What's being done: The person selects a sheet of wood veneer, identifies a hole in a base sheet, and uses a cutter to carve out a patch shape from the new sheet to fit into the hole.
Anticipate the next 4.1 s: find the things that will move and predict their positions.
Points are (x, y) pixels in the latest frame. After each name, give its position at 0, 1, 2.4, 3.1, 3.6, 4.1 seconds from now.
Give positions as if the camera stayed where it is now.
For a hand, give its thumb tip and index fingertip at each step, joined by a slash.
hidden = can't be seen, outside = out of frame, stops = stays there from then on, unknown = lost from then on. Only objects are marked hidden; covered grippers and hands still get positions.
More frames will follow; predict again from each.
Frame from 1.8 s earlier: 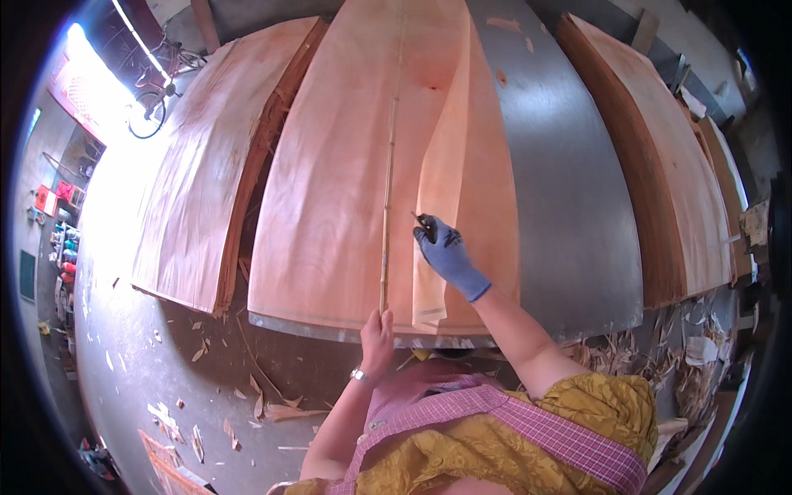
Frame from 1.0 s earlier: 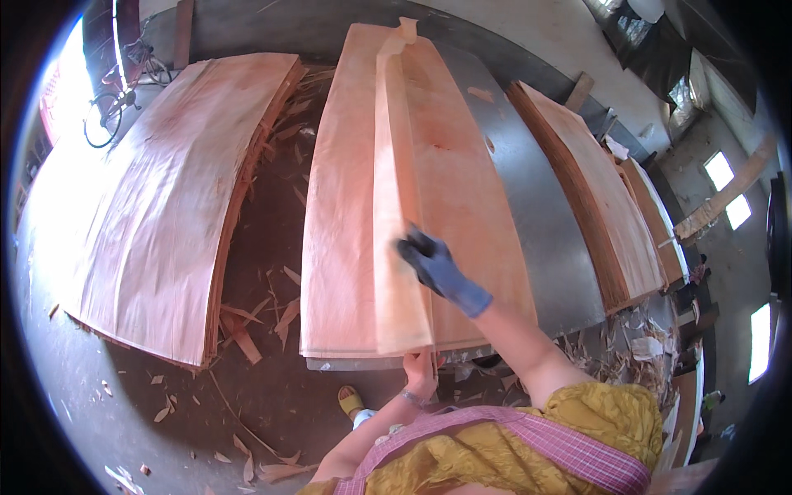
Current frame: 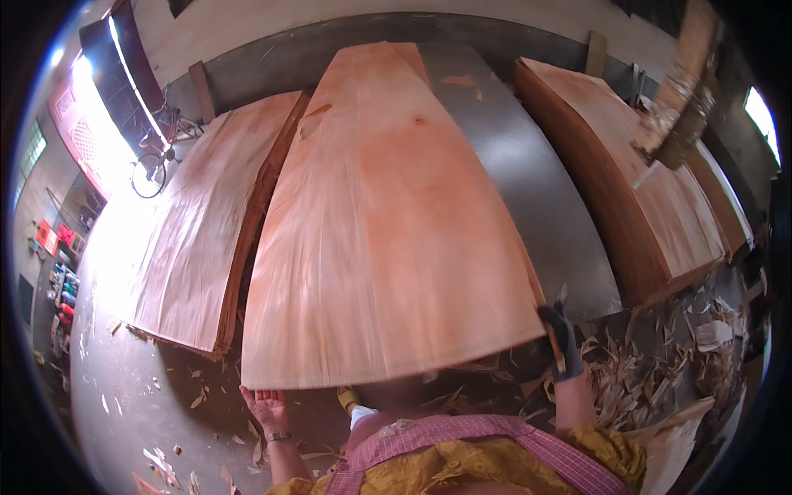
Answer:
large wood veneer sheet: (384, 223) (437, 198) (452, 192) stops
long thin bamboo stick: (548, 332) (584, 315) (527, 237) (625, 199) stops
small dark cutter knife: (561, 301) hidden (547, 288) (648, 166) (664, 112) (681, 181)
white tape strip: hidden hidden hidden (620, 133) (633, 126) (670, 168)
left hand: (238, 387)/(256, 376) (352, 310)/(358, 317) (443, 241)/(437, 241) (628, 167)/(609, 152) (632, 175)/(626, 174) (615, 263)/(606, 249)
right hand: (544, 304)/(541, 307) (583, 336)/(591, 331) (546, 291)/(547, 293) (646, 177)/(646, 173) (666, 127)/(654, 130) (682, 198)/(676, 194)

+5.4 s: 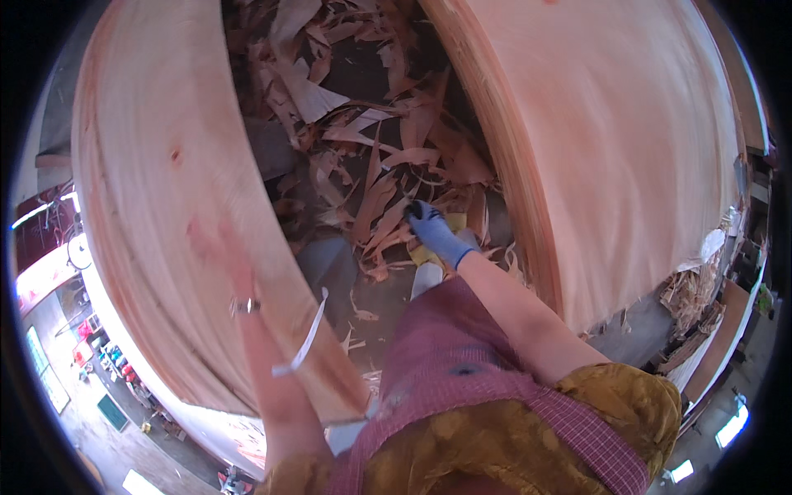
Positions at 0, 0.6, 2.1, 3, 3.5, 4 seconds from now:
small dark cutter knife: (410, 204) (477, 178) (123, 76) (178, 164) (202, 183) (185, 92)
white tape strip: (307, 337) (320, 284) (293, 317) (349, 129) (281, 104) (295, 103)
small veneer scrap with knot: (460, 204) (467, 171) (109, 186) (203, 135) (193, 128) (184, 135)
left hand: (216, 230)/(194, 226) (223, 218)/(208, 219) (151, 270)/(156, 260) (246, 133)/(259, 146) (201, 194)/(188, 212) (195, 165)/(188, 209)
right hand: (409, 217)/(410, 211) (470, 182)/(476, 179) (141, 71)/(133, 68) (182, 154)/(184, 153) (206, 164)/(202, 164) (183, 78)/(182, 88)

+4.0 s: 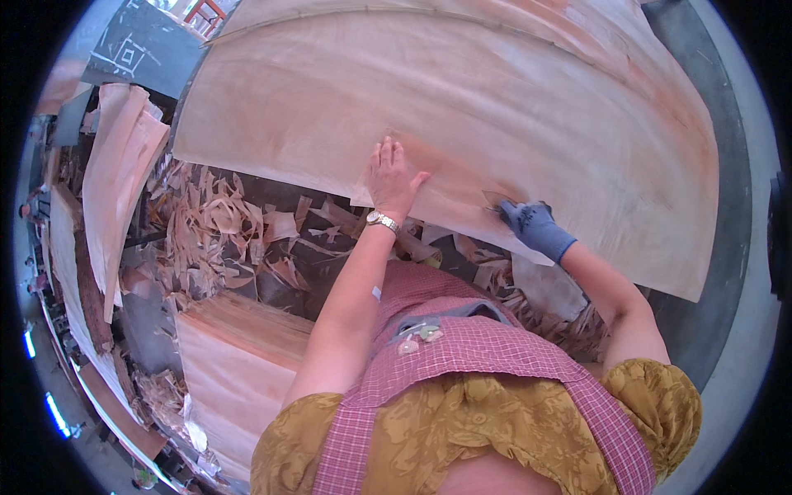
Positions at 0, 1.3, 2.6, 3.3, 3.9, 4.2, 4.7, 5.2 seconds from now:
large wood veneer sheet: (458, 93) (458, 93) (458, 93) (458, 93) (458, 93) (458, 93) (564, 116) (579, 112)
small dark cutter knife: (495, 209) (471, 210) (422, 276) (467, 184) (469, 216) (468, 243) (554, 204) (544, 249)
white tape strip: (376, 292) (379, 280) (388, 274) (443, 179) (461, 218) (462, 243) (402, 195) (422, 200)
small veneer patch: hidden (434, 174) (450, 186) (429, 173) (436, 183) hidden hidden hidden
left hand: (424, 174)/(397, 142) (424, 172)/(415, 124) (434, 169)/(438, 153) (427, 187)/(443, 170) (445, 228)/(458, 208) (463, 163)/(478, 144) (485, 123)/(484, 91) (470, 166)/(472, 130)
right hand: (507, 219)/(503, 209) (470, 223)/(468, 211) (422, 283)/(414, 271) (454, 197)/(450, 200) (470, 221)/(474, 223) (481, 244)/(472, 232) (556, 213)/(565, 195) (553, 258)/(565, 237)

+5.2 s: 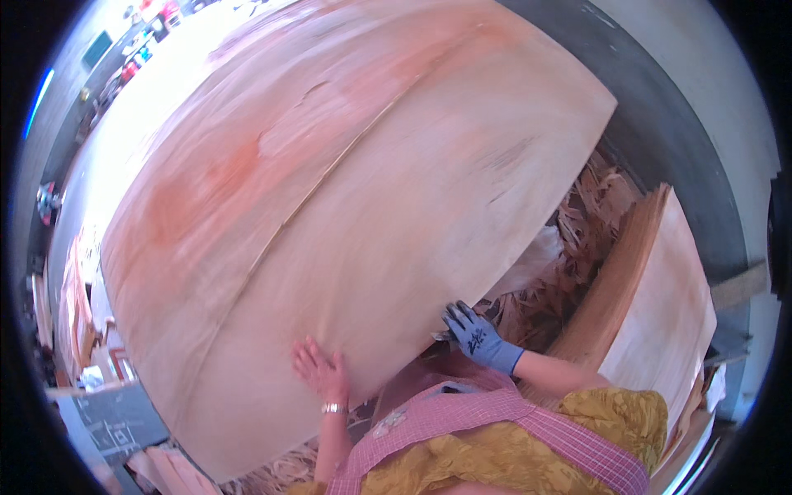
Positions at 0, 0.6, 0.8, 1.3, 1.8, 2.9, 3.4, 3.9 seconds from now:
large wood veneer sheet: (340, 210) (370, 178) (373, 182) (381, 195) (403, 206) (437, 152) stops
long thin bamboo stick: (316, 189) (316, 189) (316, 189) (316, 189) (420, 273) hidden (464, 231) (464, 231)
small dark cutter knife: (442, 335) (485, 142) (512, 157) (520, 171) (528, 188) (499, 250) (527, 262) (660, 223)
white tape strip: (338, 408) (351, 398) (389, 410) (403, 410) (419, 410) hidden hidden (492, 274)
long pale veneer scrap: (532, 262) hidden hidden hidden hidden (537, 251) (557, 228) (662, 193)
left hand: (335, 355)/(306, 339) (295, 304)/(265, 302) (325, 321)/(290, 321) (391, 346)/(355, 343) (377, 306)/(373, 299) (533, 216)/(520, 185) (520, 218)/(505, 187) (532, 215)/(537, 184)
right hand: (457, 329)/(446, 305) (492, 145)/(490, 130) (518, 160)/(515, 144) (556, 181)/(553, 167) (531, 186)/(531, 172) (499, 252)/(502, 252) (533, 259)/(533, 257) (657, 216)/(662, 201)

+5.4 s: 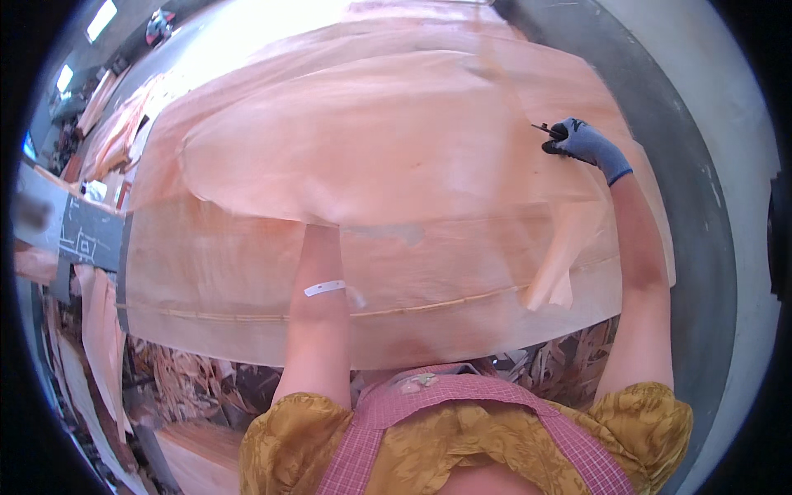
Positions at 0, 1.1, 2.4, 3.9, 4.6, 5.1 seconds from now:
small dark cutter knife: (544, 129) (493, 197) (269, 194) (482, 230) (266, 187) (322, 163)
white tape strip: (328, 288) (328, 323) (297, 290) (291, 305) (313, 318) (293, 281)
long pale veneer scrap: (371, 142) (363, 192) (320, 193) (356, 198) (315, 191) (327, 196)
left hand: (295, 165)/(321, 162) (292, 221)/(291, 224) (261, 202)/(259, 193) (311, 217)/(290, 195) (318, 210)/(295, 190) (289, 201)/(270, 171)
right hand: (544, 150)/(557, 149) (492, 207)/(502, 202) (277, 207)/(282, 197) (495, 230)/(491, 226) (274, 183)/(277, 178) (330, 164)/(332, 159)

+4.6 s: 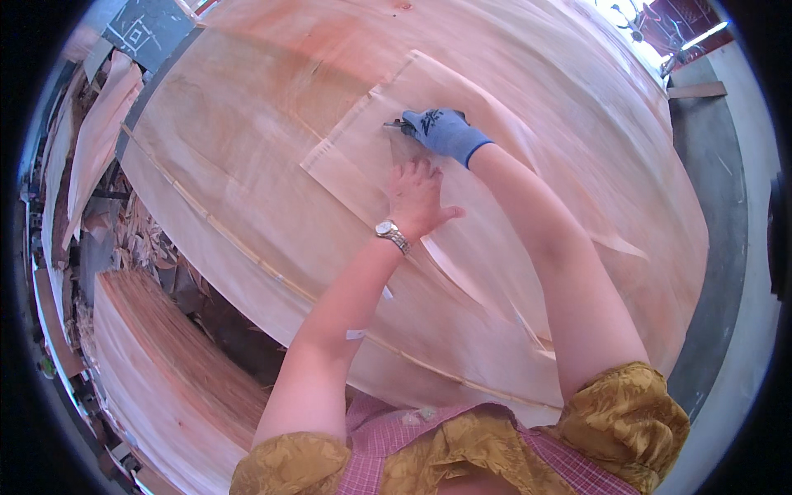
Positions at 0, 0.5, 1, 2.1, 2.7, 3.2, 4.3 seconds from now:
small dark cutter knife: (396, 125) (481, 154) (557, 256) (574, 172) (646, 371) (647, 450) (540, 185)
white tape strip: (359, 332) (355, 263) (384, 295) (403, 310) (404, 295) (400, 272) (514, 172)
long pale veneer scrap: (458, 186) (458, 193) (497, 211) (487, 128) (571, 374) (551, 463) hidden
leaf-shaped veneer patch: hidden hidden (483, 244) (470, 217) (479, 228) stops
left hand: (445, 210)/(434, 164) (411, 162)/(413, 108) (484, 217)/(502, 172) (487, 216)/(477, 179) (486, 214)/(479, 176) (481, 206)/(475, 167) (483, 197)/(484, 171)
right hand: (411, 130)/(417, 125) (491, 164)/(495, 158) (562, 268)/(565, 262) (559, 190)/(559, 192) (592, 480)/(589, 481) (641, 449)/(642, 444) (518, 192)/(509, 196)

